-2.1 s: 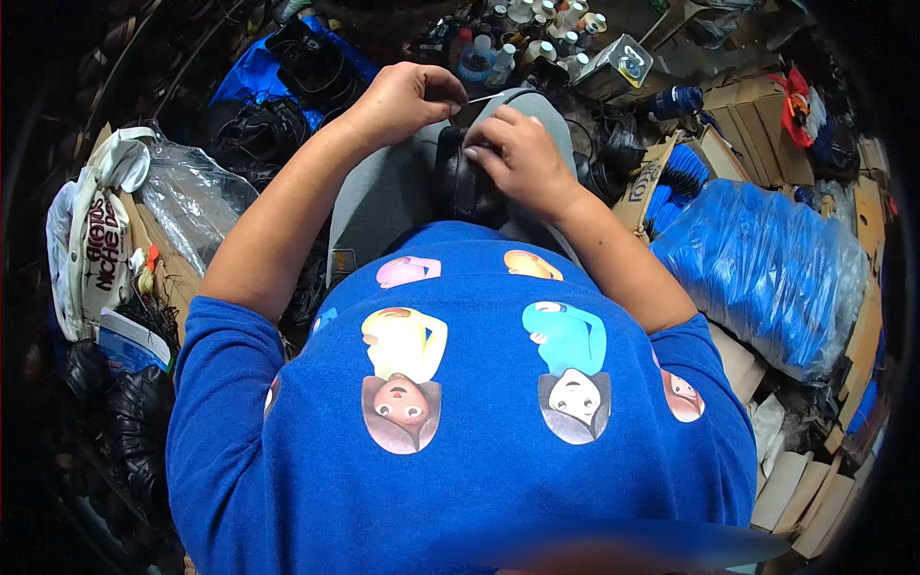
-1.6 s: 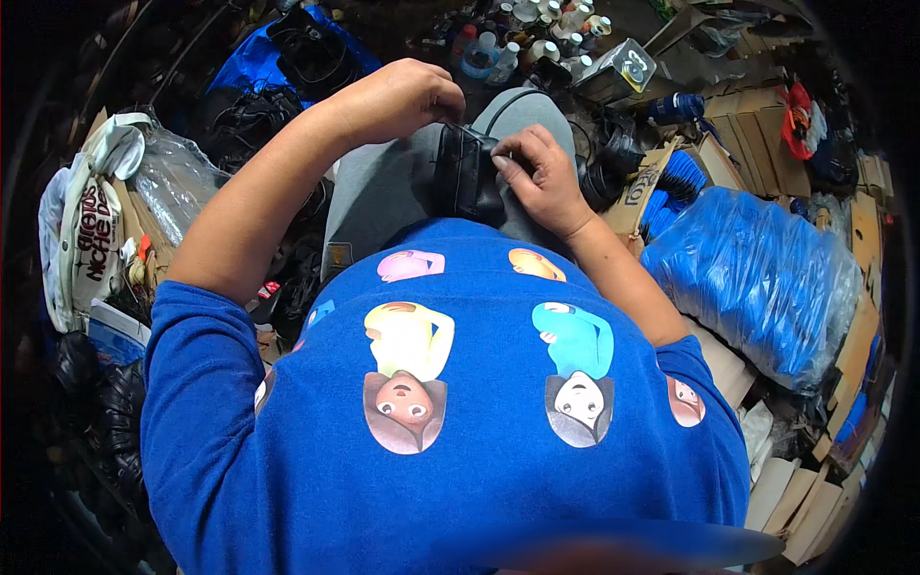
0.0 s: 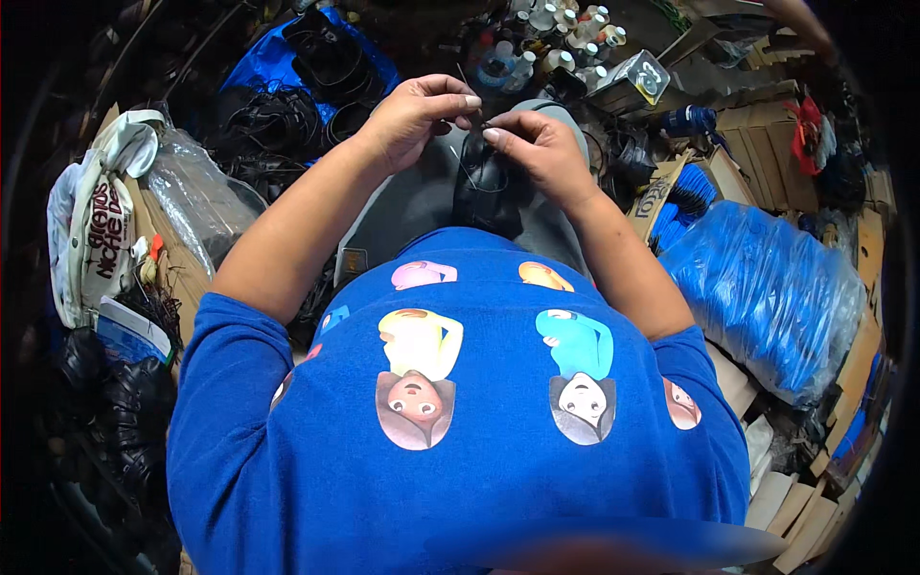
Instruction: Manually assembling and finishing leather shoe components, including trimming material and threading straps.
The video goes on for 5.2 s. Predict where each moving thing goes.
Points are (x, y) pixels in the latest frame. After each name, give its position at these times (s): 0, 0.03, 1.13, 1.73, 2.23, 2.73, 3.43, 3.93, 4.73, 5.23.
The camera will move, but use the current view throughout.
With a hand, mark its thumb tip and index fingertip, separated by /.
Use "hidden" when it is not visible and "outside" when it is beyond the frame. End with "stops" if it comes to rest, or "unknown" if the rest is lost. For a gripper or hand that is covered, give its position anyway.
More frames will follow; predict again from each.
needle with black thread: (467, 83) (466, 84) (476, 123) (460, 104) (492, 125) (486, 119) (478, 110) (468, 130) (486, 155) hidden
left hand: (472, 102)/(473, 100) (472, 103)/(473, 100) (464, 127)/(473, 115) (454, 85)/(461, 81) (493, 130)/(496, 117) (484, 126)/(497, 111) (467, 117)/(471, 100) (466, 123)/(477, 104) (468, 157)/(478, 148) (490, 161)/(498, 159)
right hand: (491, 138)/(486, 128) (489, 138)/(482, 130) (492, 137)/(488, 127) (497, 138)/(489, 134) (507, 129)/(501, 128) (494, 128)/(516, 142) (528, 135)/(534, 108) (516, 192)/(509, 181) (515, 195)/(511, 182) (540, 185)/(535, 161)

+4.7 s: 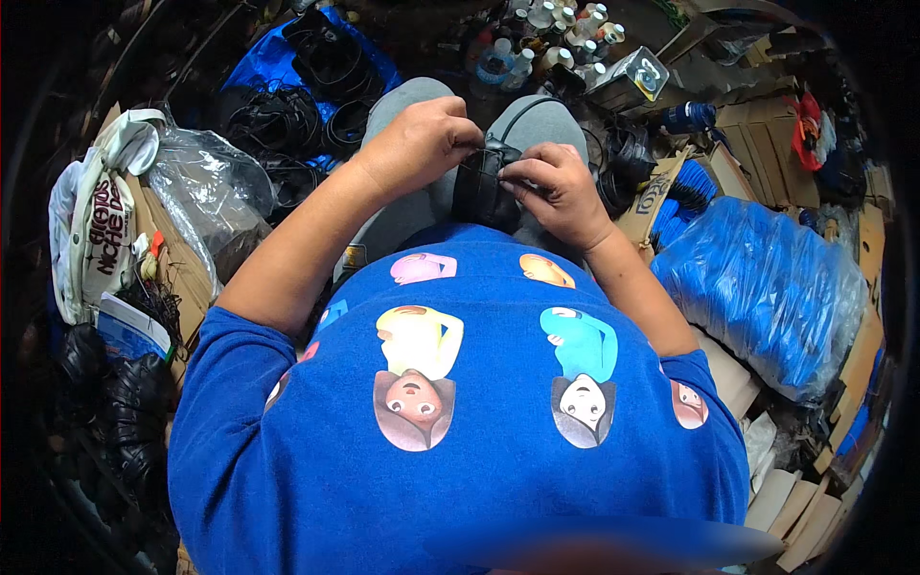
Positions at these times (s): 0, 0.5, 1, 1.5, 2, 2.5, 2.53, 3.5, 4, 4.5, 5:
black leather shoe upper: (486, 187) (494, 194) (482, 168) (471, 145) (480, 182) (481, 183) (481, 183) (493, 184) (486, 188) (486, 181) (484, 181)
needle with black thread: (486, 149) hidden hidden hidden (467, 139) hidden hidden hidden hidden (438, 128) (467, 129)
left hand: (468, 152)/(478, 143) (490, 155)/(498, 153) (517, 204)/(512, 198) (516, 221)/(516, 214) (453, 148)/(461, 136) (467, 152)/(474, 138) (469, 153)/(475, 136) (481, 187)/(487, 135) (472, 165)/(469, 157) (415, 126)/(411, 119) (464, 105)/(471, 108)
right hand: (515, 190)/(511, 177) (540, 179)/(535, 155) (558, 169)/(554, 156) (508, 168)/(514, 158) (522, 183)/(523, 173) (514, 176)/(514, 158) (514, 175)/(514, 160) (564, 202)/(560, 195) (553, 120)/(549, 123) (537, 117)/(533, 128) (534, 119)/(529, 128)

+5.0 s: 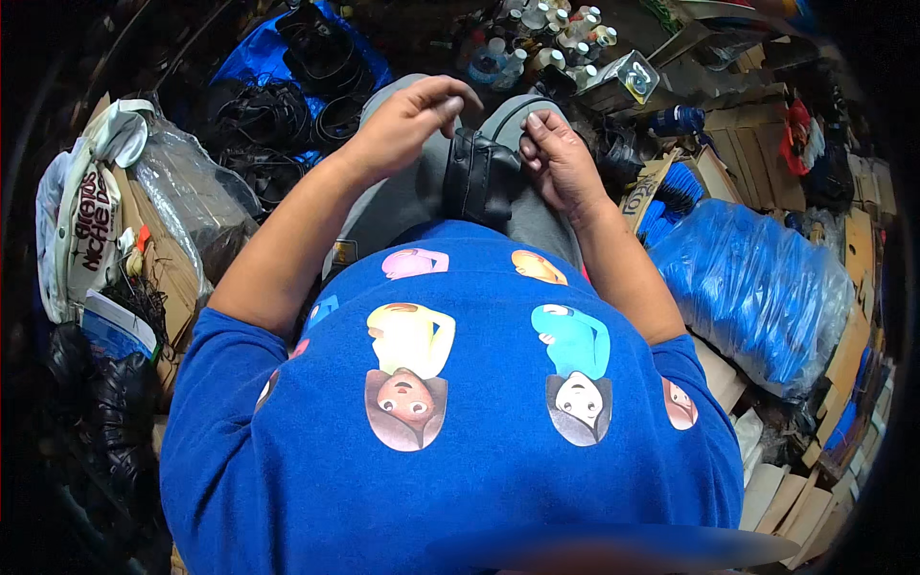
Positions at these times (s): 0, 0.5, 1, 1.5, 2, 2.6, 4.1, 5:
black leather shoe upper: (479, 178) (478, 181) (480, 183) (477, 182) (476, 179) (485, 175) (490, 162) (485, 206)
needle with black thread: (463, 126) (476, 150) hidden hidden hidden hidden hidden hidden
left hand: (462, 102)/(468, 105) (446, 151)/(461, 144) (447, 149)/(458, 150) (451, 147)/(465, 147) (465, 155)/(474, 125) (478, 198)/(483, 136) (484, 182)/(483, 135) (525, 178)/(519, 160)
right hand: (529, 118)/(524, 128) (534, 117)/(525, 124) (539, 115)/(531, 124) (530, 182)/(529, 176) (517, 179)/(510, 162) (530, 172)/(524, 165) (504, 183)/(495, 145) (538, 170)/(547, 165)

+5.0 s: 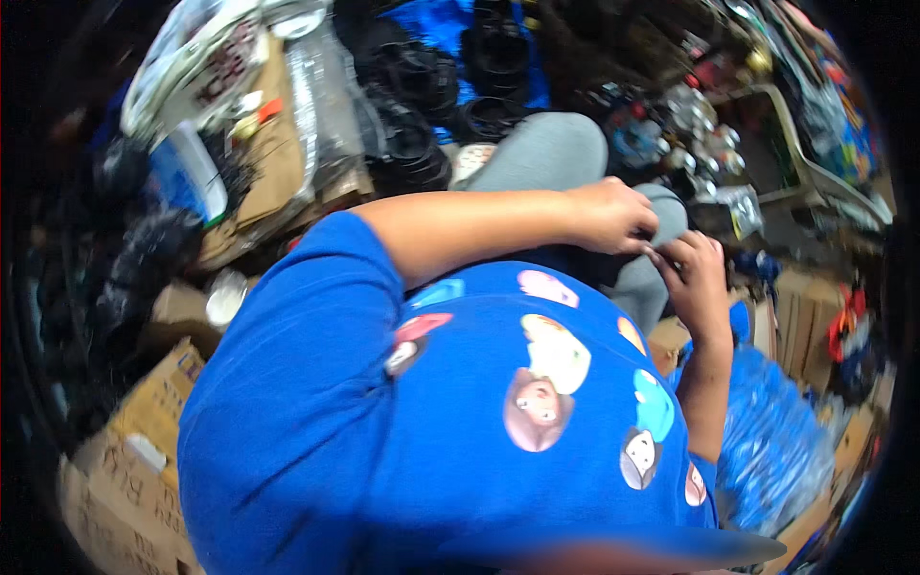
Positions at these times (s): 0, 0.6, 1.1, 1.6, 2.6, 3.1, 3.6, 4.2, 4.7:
black leather shoe upper: (597, 263) (593, 228) (486, 171) (449, 131) (472, 122) (548, 103) (574, 222) (574, 210) (581, 216)
blue-handled scissors: hidden hidden (537, 167) (537, 167) (543, 183) (652, 179) (776, 288) (730, 311) (714, 257)
needle with black thread: hidden hidden (559, 103) (489, 33) (505, 22) (576, 101) (641, 203) (665, 177) (660, 180)
left hand: (641, 258)/(642, 241) (594, 265)/(600, 260) (544, 82)/(544, 92) (486, 35)/(490, 45) (497, 26)/(502, 33) (573, 46)/(578, 54) (630, 203)/(632, 207) (645, 183)/(647, 187) (655, 183)/(652, 186)
right hand: (656, 258)/(664, 258) (680, 216)/(674, 214) (607, 176)/(609, 174) (544, 205)/(535, 197) (546, 193)/(551, 194) (700, 207)/(696, 194) (743, 316)/(743, 293) (702, 380)/(679, 361) (696, 319)/(679, 290)

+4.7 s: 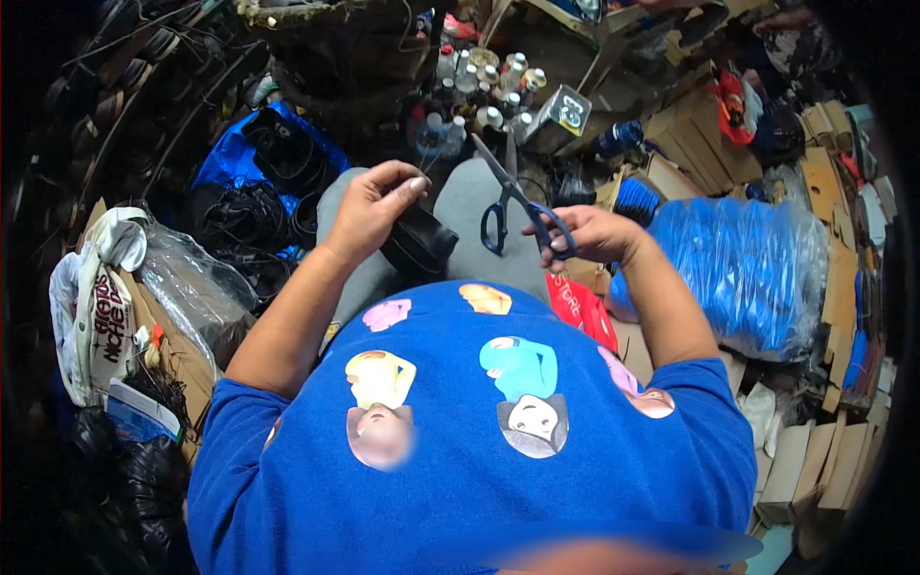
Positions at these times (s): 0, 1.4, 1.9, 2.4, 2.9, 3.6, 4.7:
black leather shoe upper: (418, 241) (421, 223) (417, 205) (421, 207) (425, 208) (407, 186) (428, 173)
blue-handled scissors: (512, 194) (510, 202) (526, 191) (485, 177) (470, 177) (472, 152) (498, 151)
needle with black thread: (425, 177) hidden hidden (433, 130) hidden hidden hidden
left hand: (421, 184)/(425, 185) (436, 163)/(435, 155) (428, 123)/(424, 113) (440, 127)/(438, 115) (438, 132)/(443, 116) (173, 292)/(160, 283) (426, 222)/(417, 217)
right hand: (555, 245)/(528, 234) (513, 233)/(519, 221) (534, 225)/(543, 207) (510, 211)/(518, 177) (497, 201)/(507, 173) (487, 167)/(492, 158) (514, 187)/(509, 166)

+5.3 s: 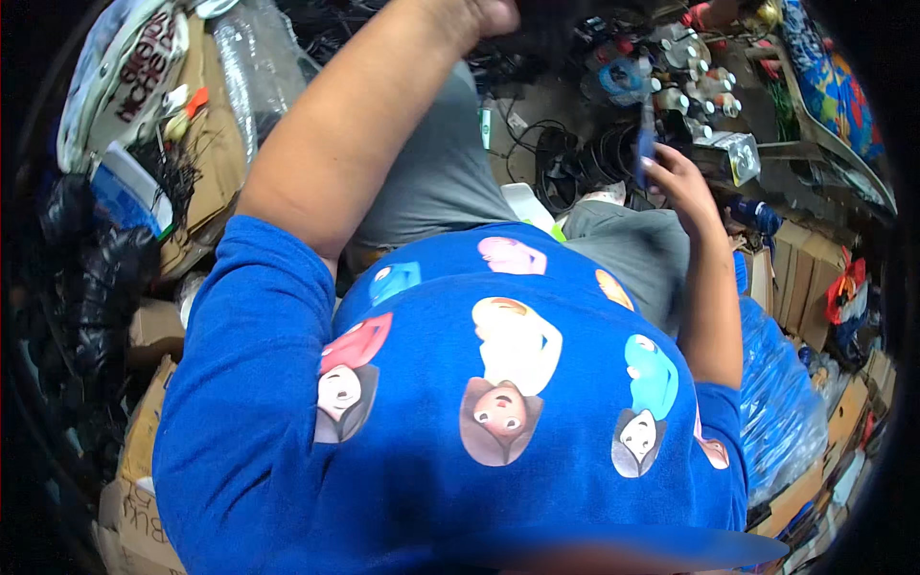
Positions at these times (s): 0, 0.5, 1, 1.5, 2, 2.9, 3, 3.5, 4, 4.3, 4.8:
black leather shoe upper: (549, 23) hidden hidden hidden (647, 55) (715, 194) (710, 195) (715, 190) (702, 192) (696, 184) (673, 184)
black leather shoe upper: (555, 167) (555, 167) (554, 193) (619, 139) (745, 171) (747, 170) (744, 170) (730, 159) (717, 158) (713, 154) (707, 168)
blue-handled scissors: (645, 129) (527, 172) (521, 152) (521, 152) (521, 152) hidden hidden hidden hidden hidden hidden
left hand: outside outside outside outside (677, 63)/(676, 43) (665, 247)/(695, 228) (662, 246)/(692, 227) (713, 281)/(746, 259) (700, 286)/(694, 240) (664, 273)/(681, 246) (653, 241)/(675, 241)
right hand: (641, 161)/(640, 148) (521, 197)/(534, 196) (562, 234)/(556, 224) (677, 148)/(651, 137) (807, 234)/(787, 191) (717, 249)/(727, 234) (708, 256)/(715, 241) (664, 259)/(668, 244) (735, 289)/(743, 279) (730, 233)/(730, 221) (711, 221)/(704, 209)

